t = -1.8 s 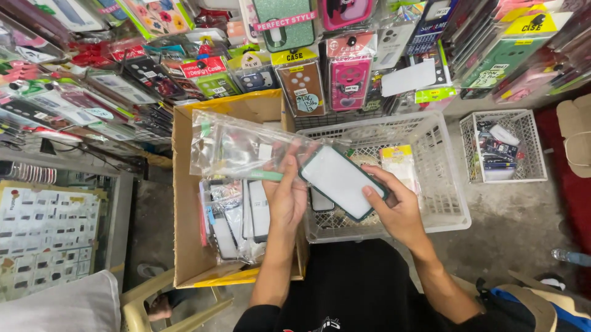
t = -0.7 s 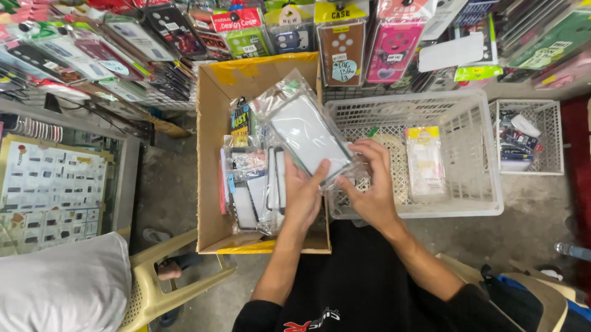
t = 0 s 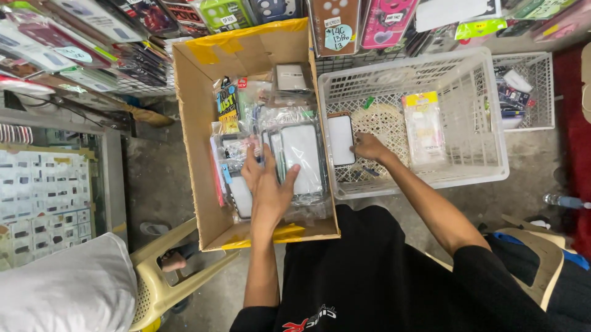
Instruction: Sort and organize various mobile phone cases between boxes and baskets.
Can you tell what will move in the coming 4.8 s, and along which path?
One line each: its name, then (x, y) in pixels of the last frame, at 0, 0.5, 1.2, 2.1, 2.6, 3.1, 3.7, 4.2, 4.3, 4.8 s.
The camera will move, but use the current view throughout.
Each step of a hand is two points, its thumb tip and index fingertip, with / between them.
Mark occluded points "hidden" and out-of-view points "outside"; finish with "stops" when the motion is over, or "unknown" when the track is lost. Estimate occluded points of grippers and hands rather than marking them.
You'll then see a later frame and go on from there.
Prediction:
black-edged phone case: (341, 140) (332, 143) (454, 105) (489, 99) (478, 100) (482, 101) (433, 116) (367, 103) (365, 98) (300, 138)
clear plastic sleeve with yellow header: (425, 129) (425, 129) hidden (420, 115) (423, 102) (372, 67) (367, 57) (350, 88) (360, 90) (300, 137)
left hand: (298, 170)/(267, 146) (310, 158)/(296, 132) (441, 116)/(433, 96) (429, 145)/(407, 130) (435, 135)/(430, 129) (423, 84)/(407, 68) (422, 106)/(399, 76) (379, 129)/(360, 108) (384, 135)/(366, 112) (304, 165)/(280, 139)
right hand: (351, 148)/(356, 133) (337, 157)/(346, 139) (465, 118)/(481, 93) (497, 108)/(515, 93) (496, 107)/(508, 84) (511, 105)/(522, 79) (462, 123)/(474, 91) (409, 147)/(437, 92) (396, 142)/(426, 92) (374, 132)/(374, 111)

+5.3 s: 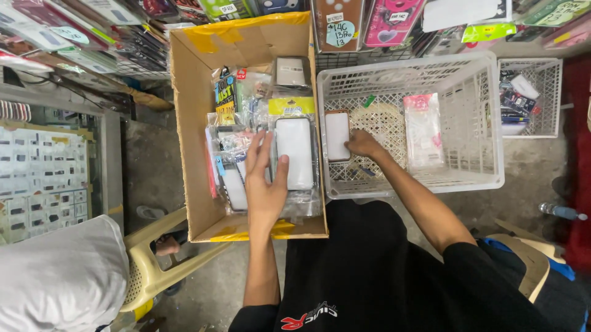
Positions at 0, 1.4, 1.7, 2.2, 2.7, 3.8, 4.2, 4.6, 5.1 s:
brown-edged phone case: (337, 136) (502, 103) (502, 100) (501, 101) (497, 101) (445, 109) (417, 119) (399, 136) (402, 122)
clear plastic sleeve with pink header: (424, 129) (424, 129) (419, 123) (421, 121) (427, 124) (349, 70) (322, 79) (308, 75) (305, 88)
left hand: (285, 157)/(269, 133) (414, 130)/(413, 125) (417, 144)/(411, 141) (419, 146)/(409, 142) (421, 144)/(418, 140) (384, 99)/(371, 84) (360, 105)/(352, 91) (346, 108)/(334, 90) (347, 111)/(337, 92)
right hand: (346, 144)/(351, 140) (511, 115)/(516, 105) (512, 112)/(515, 102) (511, 112)/(514, 102) (508, 112)/(510, 102) (470, 120)/(481, 92) (442, 130)/(448, 102) (422, 140)/(419, 115) (424, 131)/(430, 104)

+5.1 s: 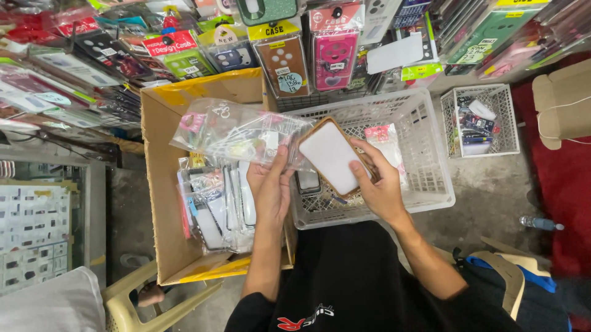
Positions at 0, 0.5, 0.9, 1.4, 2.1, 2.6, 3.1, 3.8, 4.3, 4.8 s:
brown-edged phone case: (335, 157) (337, 152) (323, 170) (310, 166) (266, 166) (253, 189) (247, 193) stops
clear plastic sleeve with pink header: (242, 135) (232, 140) (232, 125) (263, 130) (262, 164) (253, 187) (246, 192) stops
brown and black edged phone case: (307, 178) (307, 178) (307, 178) (307, 178) (307, 178) (307, 178) (307, 178) (307, 178) (307, 178) (297, 164)
left hand: (283, 151)/(274, 136) (271, 151)/(264, 137) (279, 153)/(269, 134) (292, 162)/(271, 141) (272, 192)/(241, 165) (251, 204)/(221, 178) (363, 162)/(356, 136) (372, 176)/(373, 164) (333, 161)/(330, 148) (305, 176)/(293, 160)
right hand: (352, 164)/(354, 140) (351, 163)/(359, 140) (340, 174)/(338, 150) (332, 191)/(333, 155) (292, 211)/(287, 169) (306, 193)/(299, 169) (375, 145)/(373, 131) (365, 172)/(380, 158) (358, 159)/(356, 149) (303, 182)/(299, 177)

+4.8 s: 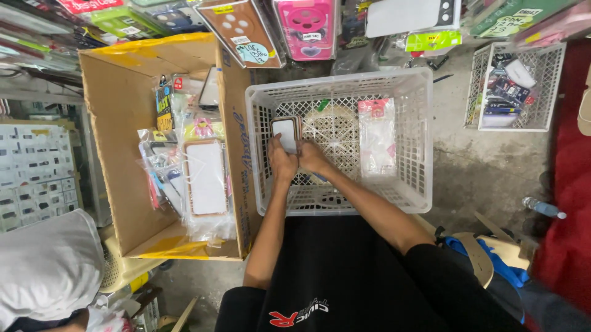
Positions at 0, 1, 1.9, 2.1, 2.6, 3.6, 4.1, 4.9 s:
brown and black edged phone case: (284, 136) (376, 116) (398, 115) (391, 125) (338, 150) (269, 181) (260, 196) (253, 188)
clear plastic sleeve with pink header: (377, 137) (377, 137) (358, 145) (348, 122) (218, 104) (146, 109) (160, 116) (148, 137)
left hand: (289, 152)/(279, 133) (346, 133)/(341, 125) (356, 137)/(351, 137) (344, 133)/(342, 127) (259, 134)/(254, 108) (213, 161)/(206, 124) (217, 157)/(207, 135) (215, 160)/(210, 134)
right hand: (289, 157)/(286, 150) (387, 127)/(391, 114) (410, 127)/(415, 109) (403, 133)/(410, 108) (361, 152)/(361, 124) (296, 182)/(294, 149) (284, 189)/(277, 159) (272, 189)/(276, 159)

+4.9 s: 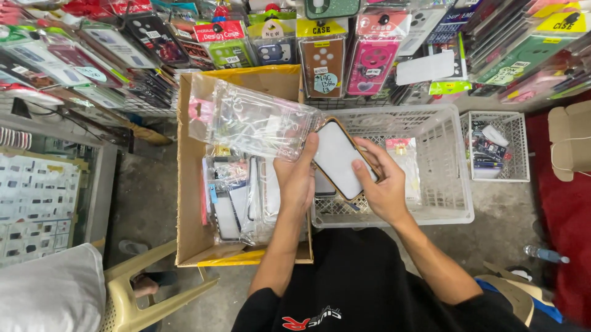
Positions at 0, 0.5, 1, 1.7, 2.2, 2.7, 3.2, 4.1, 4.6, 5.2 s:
brown and black edged phone case: (343, 159) (333, 168) (317, 169) (281, 177) (273, 180) stops
clear plastic sleeve with pink header: (254, 120) (264, 101) (264, 102) (279, 170) (272, 175) stops
bunch of packaged phone cases: hidden hidden hidden hidden hidden hidden hidden (386, 21) (382, 49) (359, 60)
left hand: (311, 136)/(303, 121) (321, 143)/(316, 133) (288, 140)/(282, 122) (283, 200)/(264, 181) (296, 169)/(270, 138) (341, 52)/(337, 32) (352, 17)/(347, 9) (350, 31)/(343, 23) (347, 39)/(352, 33) (340, 56)/(308, 33)
right hand: (353, 164)/(355, 140) (346, 172)/(345, 148) (331, 210)/(332, 147) (302, 233)/(282, 190) (319, 183)/(309, 150) (436, 19)/outside outside (431, 15)/outside (425, 11)/(406, 2) (404, 38)/(390, 33)

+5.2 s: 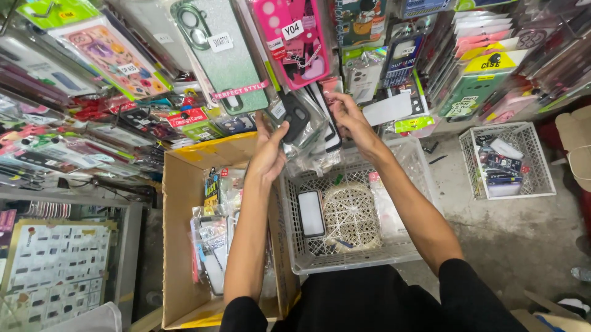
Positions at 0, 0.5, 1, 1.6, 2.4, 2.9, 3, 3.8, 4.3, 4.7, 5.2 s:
bunch of packaged phone cases: (305, 124) (299, 143) (306, 156) (355, 173) (374, 158) (385, 153) (382, 153) (374, 151) (381, 150) (383, 146) (370, 154)
black case insert card: (294, 118) (310, 144) (327, 167) (399, 164) (411, 99) (435, 113) (429, 109) (440, 106) (419, 94) (424, 85) (427, 92)
white case insert card: (387, 110) (387, 110) (387, 110) (387, 110) (387, 110) (415, 99) (400, 101) (411, 95) (404, 87) (406, 87) (410, 92)
left hand: (286, 125)/(262, 107) (303, 153)/(290, 132) (313, 166)/(291, 151) (355, 177)/(332, 160) (376, 161)/(355, 145) (385, 157)/(367, 143) (384, 158)/(364, 143) (376, 155)/(358, 143) (384, 154)/(364, 140) (381, 151)/(365, 139) (370, 159)/(350, 146)
right hand: (335, 104)/(327, 100) (323, 142)/(327, 123) (333, 167)/(328, 133) (387, 165)/(394, 152) (404, 111)/(411, 108) (416, 122)/(424, 124) (412, 118)/(419, 121) (425, 115)/(427, 118) (410, 109)/(422, 101) (410, 110)/(419, 94) (381, 164)/(391, 131)

